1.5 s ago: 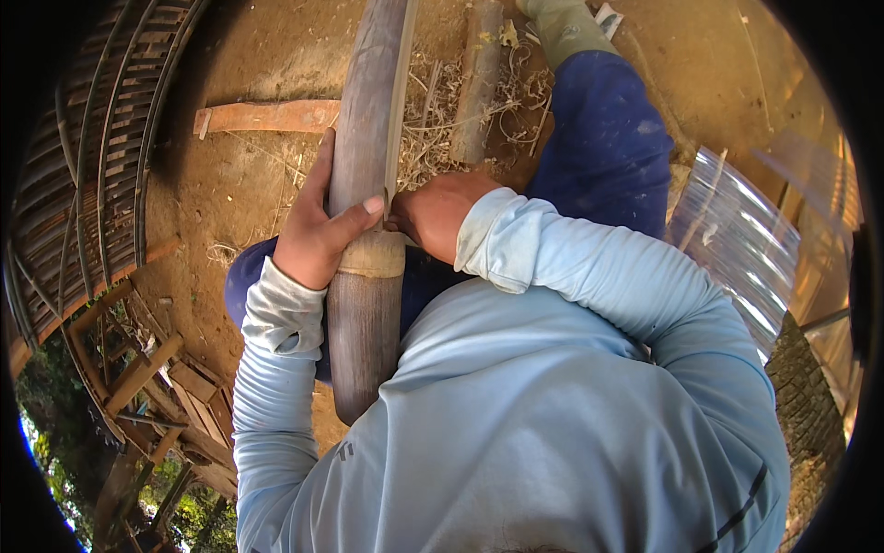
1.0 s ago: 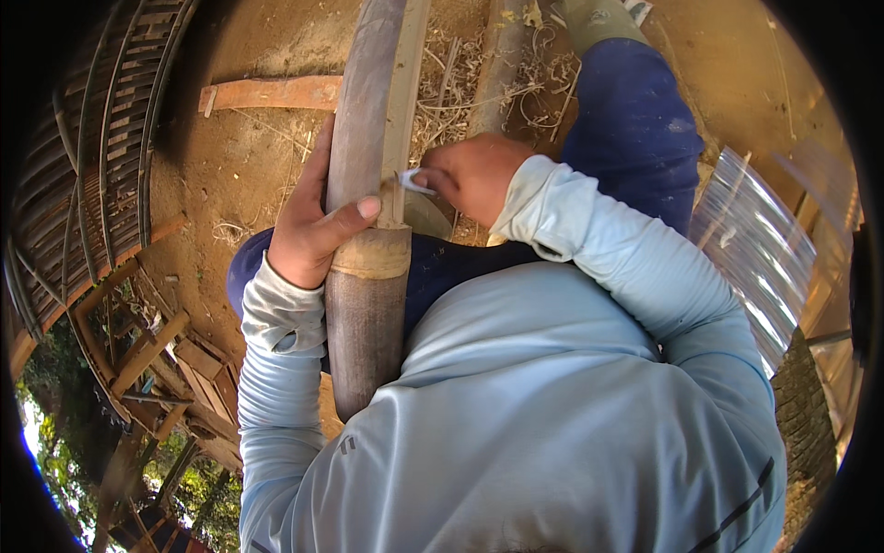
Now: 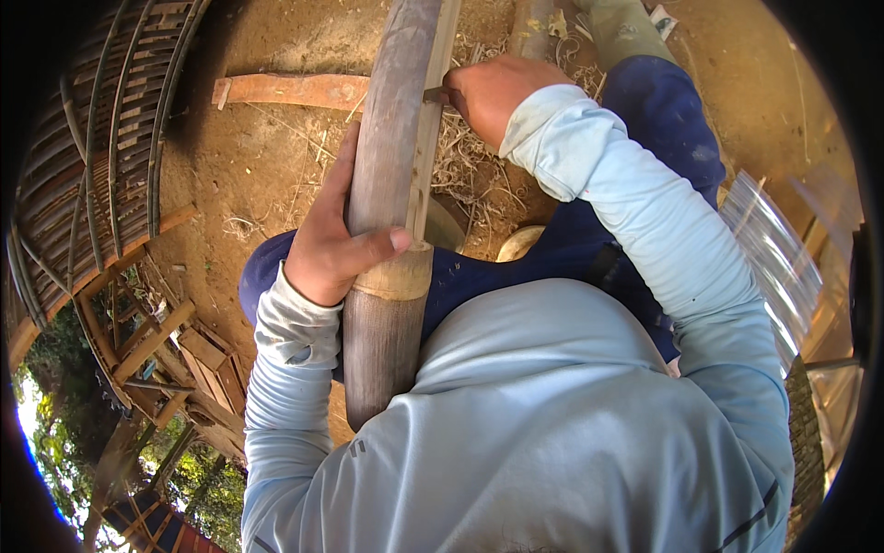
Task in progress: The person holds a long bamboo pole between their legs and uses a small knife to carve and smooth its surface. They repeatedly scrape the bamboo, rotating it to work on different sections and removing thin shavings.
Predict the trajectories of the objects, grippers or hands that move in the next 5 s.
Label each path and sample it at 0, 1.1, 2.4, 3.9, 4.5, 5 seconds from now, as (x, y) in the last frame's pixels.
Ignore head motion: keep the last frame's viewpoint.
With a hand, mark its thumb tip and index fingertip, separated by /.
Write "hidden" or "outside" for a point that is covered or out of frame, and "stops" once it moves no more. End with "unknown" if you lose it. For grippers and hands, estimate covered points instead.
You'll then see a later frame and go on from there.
long slotted bamboo pole: (401, 122) (388, 136) (398, 143) (399, 137) (391, 124) (401, 130)
small carving knife: (442, 95) (505, 214) (422, 244) (515, 198) (534, 130) (441, 210)
left hand: (407, 238)/(364, 135) (393, 246)/(356, 135) (401, 268)/(355, 136) (385, 248)/(351, 139) (124, 461)/(52, 431) (264, 88)/(312, 68)
right hand: (465, 95)/(465, 96) (501, 229)/(473, 190) (496, 274)/(461, 246) (505, 223)/(513, 215) (516, 150)/(529, 148) (462, 234)/(396, 186)

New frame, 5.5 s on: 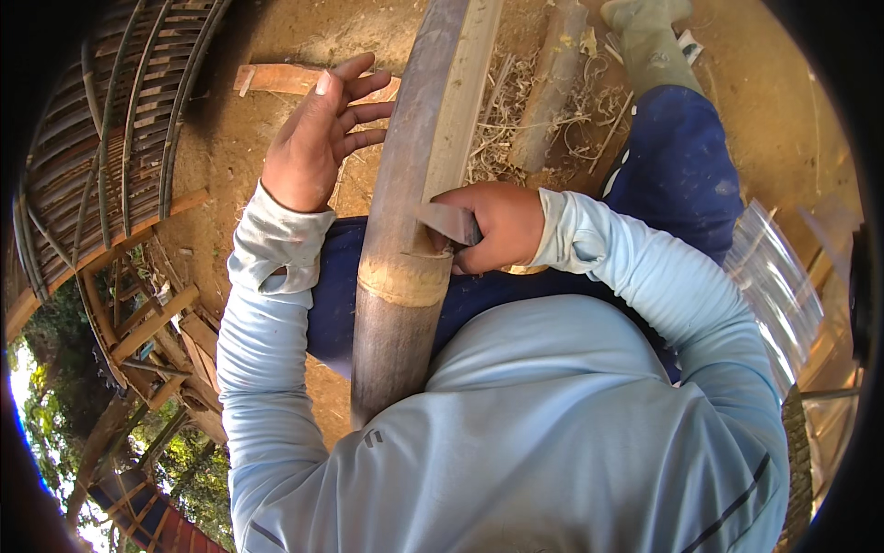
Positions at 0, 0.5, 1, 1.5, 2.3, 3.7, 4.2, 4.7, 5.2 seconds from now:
long slotted bamboo pole: (434, 131) (448, 125) (461, 119) (462, 117) (457, 122) stops
small carving knife: (457, 225) (569, 100) outside outside (509, 22) (500, 48) (495, 78) (494, 108) (491, 69)
left hand: (321, 70)/(368, 62) (408, 89)/(399, 72) (449, 98)/(436, 91) (447, 103)/(431, 86) (447, 102)/(433, 88) (447, 100)/(440, 85) stops
right hand: (462, 271)/(443, 245) (563, 104)/(564, 121) outside/(543, 5) outside/(538, 6) (502, 20)/(532, 30) (498, 56)/(523, 67) (494, 80)/(520, 91) (494, 101)/(514, 109) (489, 82)/(513, 91)

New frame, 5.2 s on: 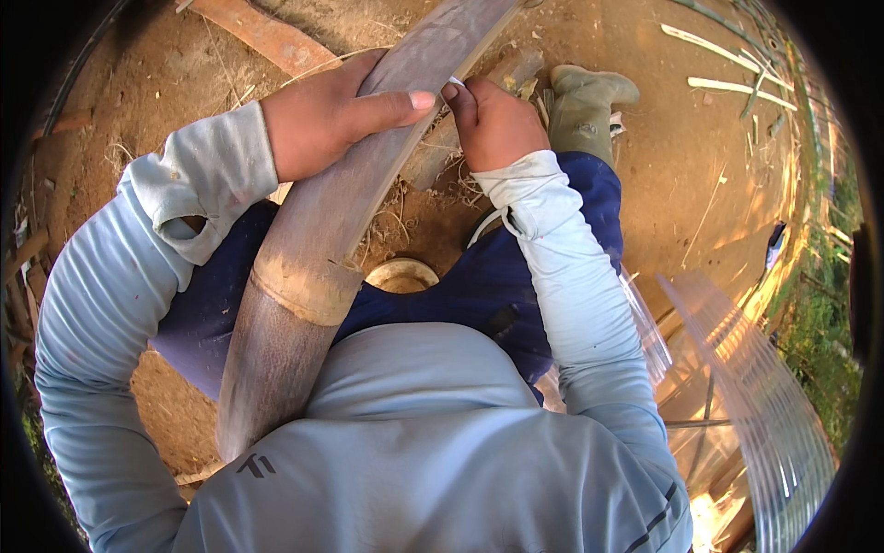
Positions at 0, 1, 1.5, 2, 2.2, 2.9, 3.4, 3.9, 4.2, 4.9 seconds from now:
long slotted bamboo pole: (381, 124) (381, 126) (382, 129) (381, 129) (380, 129) (382, 127) (378, 129) (378, 128) (376, 125) (375, 142)
small carving knife: (454, 84) (431, 130) (422, 138) (403, 176) (413, 153) (415, 149) (378, 220) (369, 240) (363, 237) (404, 231)
right hand: (448, 96)/(459, 113) (431, 132)/(446, 152) (417, 151)/(431, 166) (408, 174)/(431, 188) (412, 162)/(432, 175) (402, 173)/(425, 185) (382, 223)/(406, 231) (369, 243)/(394, 242) (371, 231)/(393, 230) (383, 269)/(354, 214)

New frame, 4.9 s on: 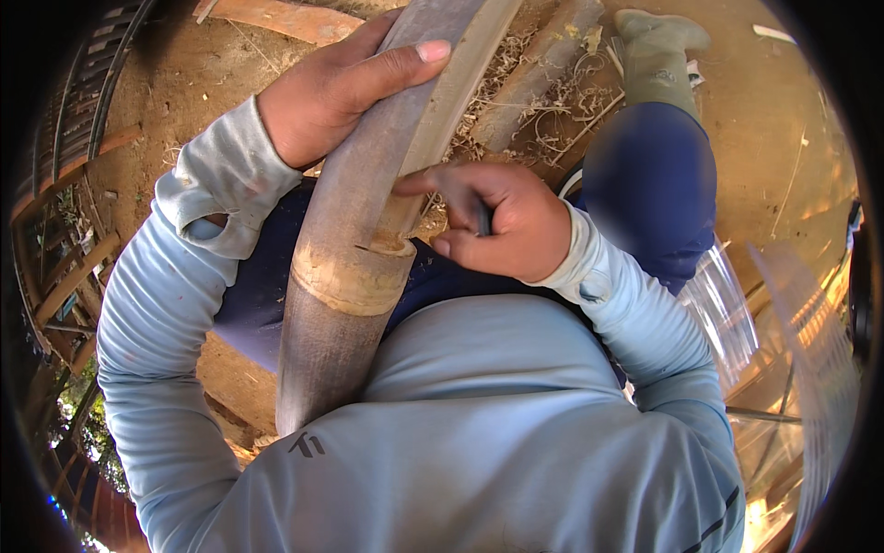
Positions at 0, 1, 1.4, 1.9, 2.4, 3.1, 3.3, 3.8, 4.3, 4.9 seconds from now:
small carving knife: (467, 202) (483, 189) (537, 105) (476, 129) (520, 63) (483, 65) (509, 20) (461, 94) (482, 60) (475, 82)
left hand: (479, 25)/(469, 5) (484, 27)/(463, 4) (450, 50)/(433, 35) (449, 55)/(429, 33) (456, 58)/(431, 31) (449, 53)/(430, 34) (441, 51)/(429, 33) (441, 50)/(427, 38) stops
right hand: (446, 244)/(409, 188) (467, 221)/(466, 209) (473, 118)/(492, 127) (414, 157)/(439, 151) (515, 76)/(514, 65) (495, 69)/(504, 82) (507, 31)/(514, 50) (476, 88)/(489, 107) (482, 88)/(496, 105) (474, 112)/(491, 129)

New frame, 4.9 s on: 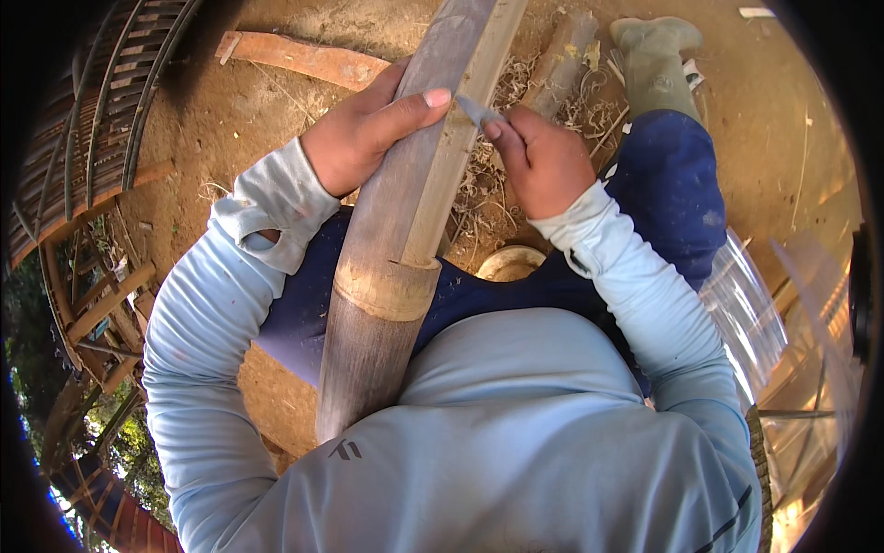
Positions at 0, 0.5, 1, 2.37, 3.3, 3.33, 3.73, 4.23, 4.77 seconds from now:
long slotted bamboo pole: (428, 138) (428, 141) (427, 140) hidden (436, 115) (437, 114) (435, 110) (441, 105) (437, 115)
small carving knife: (483, 116) (474, 151) (442, 227) (442, 244) (435, 251) (435, 248) (441, 246) (456, 243) (526, 122)
right hand: (485, 144)/(503, 158) (485, 160)/(500, 173) (461, 219)/(477, 222) (450, 252)/(469, 254) (438, 281)/(414, 256) (437, 280)/(415, 257) (439, 272)/(420, 250) (453, 271)/(450, 253) (476, 132)/(493, 118)

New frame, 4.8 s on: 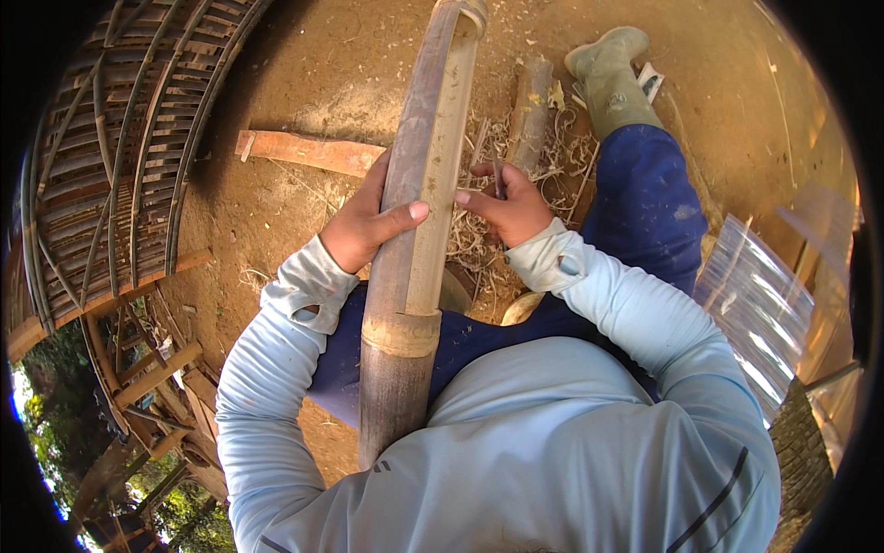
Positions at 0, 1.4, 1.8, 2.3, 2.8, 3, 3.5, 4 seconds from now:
long slotted bamboo pole: (420, 191) (426, 190) (419, 182) (426, 166) (422, 160) stops
small carving knife: (497, 177) (536, 135) (491, 154) (469, 125) (460, 126) (467, 108) stops
left hand: (427, 204)/(405, 152) (433, 202)/(424, 162) (447, 201)/(414, 153) (444, 195)/(405, 147) stops
right hand: (456, 196)/(473, 180) (526, 130)/(526, 112) (498, 166)/(489, 140) (473, 138)/(477, 132) (472, 131)/(473, 132) (476, 117)/(476, 118) stops

